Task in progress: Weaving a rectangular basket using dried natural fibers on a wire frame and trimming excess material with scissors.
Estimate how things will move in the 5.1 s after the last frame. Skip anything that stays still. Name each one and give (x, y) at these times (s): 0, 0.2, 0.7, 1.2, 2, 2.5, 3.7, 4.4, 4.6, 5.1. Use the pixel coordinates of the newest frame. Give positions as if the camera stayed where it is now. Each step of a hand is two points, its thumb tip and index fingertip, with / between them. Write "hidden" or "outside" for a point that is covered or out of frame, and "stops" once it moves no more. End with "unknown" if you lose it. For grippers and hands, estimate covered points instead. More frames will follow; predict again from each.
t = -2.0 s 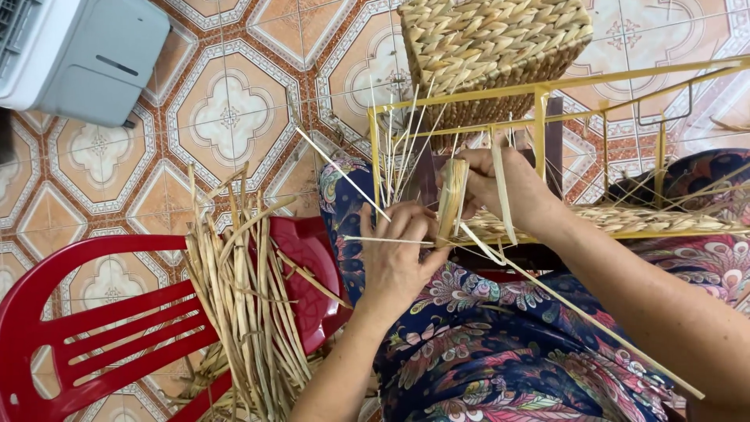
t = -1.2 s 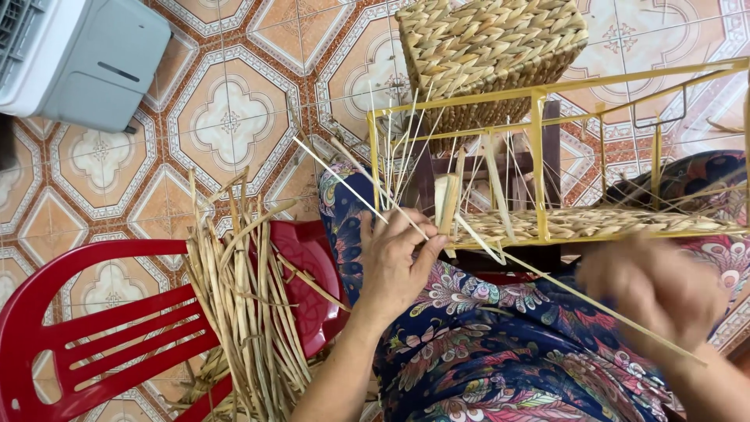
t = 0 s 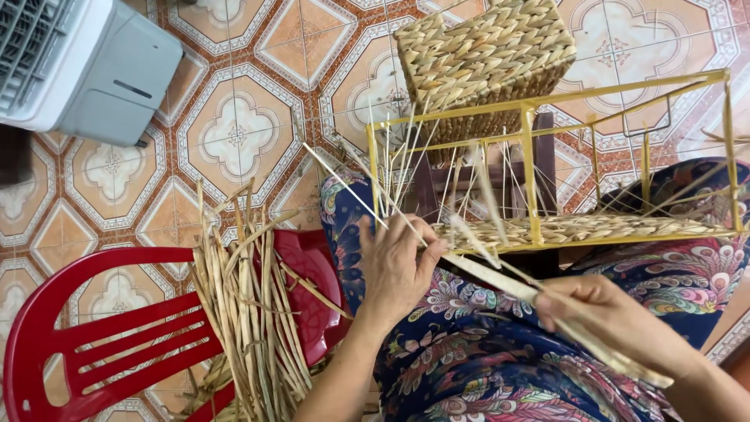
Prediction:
wide dried fiber strand: (551, 307) (536, 286) (417, 158) (430, 156) (455, 195) (454, 200) (460, 246) (504, 307) (497, 310) (453, 297)
left hand: (444, 242)/(431, 243) (422, 254)/(407, 236) (432, 230)/(434, 215) (433, 212)/(437, 218) (449, 254)/(438, 241) (453, 255)/(437, 241) (436, 252)/(431, 224) (442, 238)/(433, 222) (441, 238)/(435, 221) (437, 240)/(440, 244)
right hand: (543, 300)/(548, 330) (543, 288)/(535, 313) (507, 246)/(500, 247) (522, 127)/(529, 101) (453, 178)/(443, 157) (459, 180)/(452, 192) (529, 206)/(526, 195) (557, 371)/(562, 379) (497, 297)/(489, 272) (455, 334)/(458, 349)

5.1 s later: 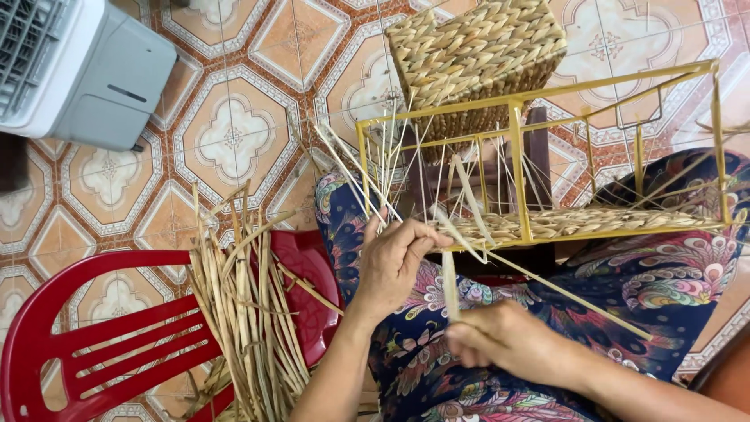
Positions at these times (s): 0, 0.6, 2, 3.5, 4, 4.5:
wide dried fiber strand: (451, 293) (456, 173) (451, 210) (489, 315) (513, 305) (448, 184)
left hand: (433, 237)/(436, 240) (448, 218)/(438, 233) (443, 260)/(433, 239) (459, 245)/(445, 247) (456, 253)/(460, 245) (456, 231)/(448, 237)
right hand: (453, 330)/(457, 346) (525, 217)/(508, 198) (454, 204)/(450, 202) (529, 378)/(534, 393) (499, 286)/(499, 328) (497, 266)/(502, 222)

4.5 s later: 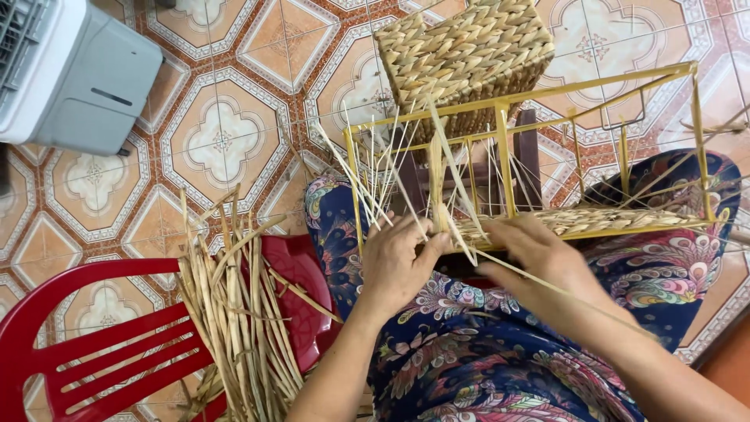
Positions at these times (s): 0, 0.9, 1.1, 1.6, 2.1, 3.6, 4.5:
wide dried fiber strand: (437, 188) (431, 186) (436, 177) (447, 216) (456, 218) (490, 287) (460, 277)
left hand: (445, 234)/(438, 240) (441, 223)/(436, 235) (445, 227)/(439, 234) (456, 261)/(427, 227) (457, 261)/(445, 242) (449, 239)/(438, 245) (452, 254)/(452, 245)
right hand: (485, 269)/(489, 225) (507, 206)/(489, 186) (462, 223)/(429, 192) (457, 201)/(442, 192) (467, 211)/(453, 198) (526, 329)/(541, 347) (463, 302)/(465, 317)

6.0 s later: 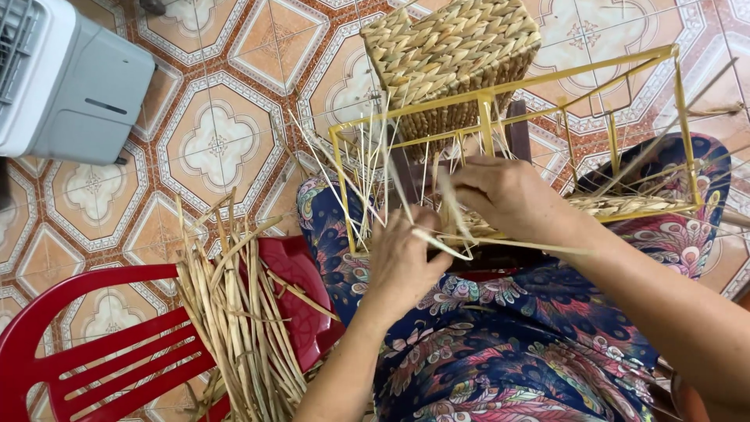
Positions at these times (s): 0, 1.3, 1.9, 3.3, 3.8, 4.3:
wide dried fiber strand: (449, 205) (459, 248) (480, 289) (455, 266) (471, 195) (465, 217)
thin pale fiber strip: hidden hidden hidden (481, 182) (472, 164) (462, 145)
left hand: (448, 258)/(435, 235) (455, 244)/(443, 243) (459, 239)/(444, 236) (454, 250)/(449, 247) (463, 226)/(453, 224) (467, 258)/(453, 228)
right hand: (454, 194)/(445, 183) (469, 274)/(472, 281) (473, 279)/(469, 297) (484, 251)/(486, 243) (535, 198)/(519, 181) (482, 210)/(465, 201)

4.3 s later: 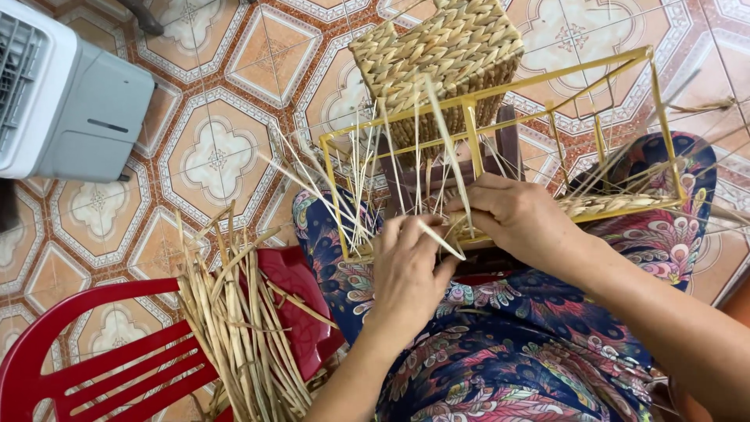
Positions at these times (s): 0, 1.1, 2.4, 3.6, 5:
wide dried fiber strand: (455, 220) (456, 243) (458, 269) (456, 218) (463, 209)
thin pale fiber strip: (449, 150) (449, 150) (449, 150) hidden (499, 227)
left hand: (458, 261)/(444, 231) (453, 257)/(440, 240) (457, 264)/(456, 244) (460, 236)/(448, 239) (466, 237)/(455, 238)
right hand: (471, 213)/(454, 205) (462, 242)/(466, 236) (471, 295)/(475, 306) (633, 217)/(617, 215) (488, 232)/(459, 210)

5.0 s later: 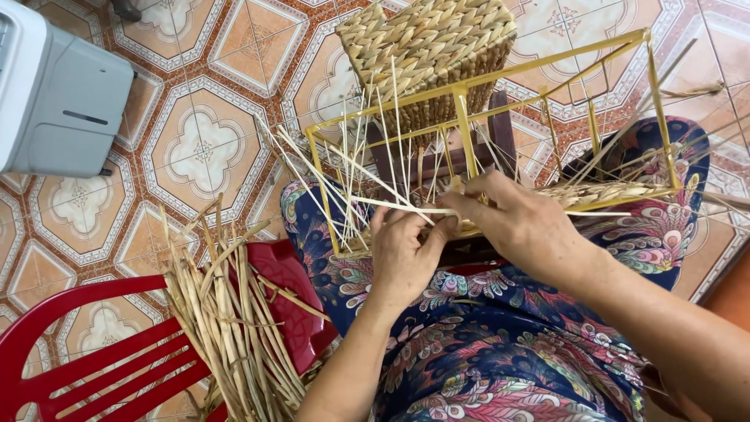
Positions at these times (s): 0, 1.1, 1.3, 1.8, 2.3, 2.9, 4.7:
yellow wire basket frame with partial weaving: (486, 147) (485, 145) (483, 144) (481, 145) (479, 148) (477, 148) (450, 154)
wide dried fiber strand: (455, 193) (460, 233) (457, 230) (470, 250) (468, 254) (465, 259) (452, 243)
thin pale fiber strip: (492, 211) (444, 219) (499, 243) (497, 216) (598, 128) (454, 129) hidden
left hand: (459, 223)/(448, 224) (448, 234)/(437, 224) (453, 228)/(443, 229) (455, 227)/(449, 226) (458, 242)/(452, 233) (458, 240)/(456, 225) (434, 220)/(433, 210)
right hand: (481, 216)/(451, 194) (467, 226)/(470, 222) (487, 240)/(479, 226) (489, 266)/(491, 288) (554, 198)/(522, 205) (455, 171)/(430, 169) outside

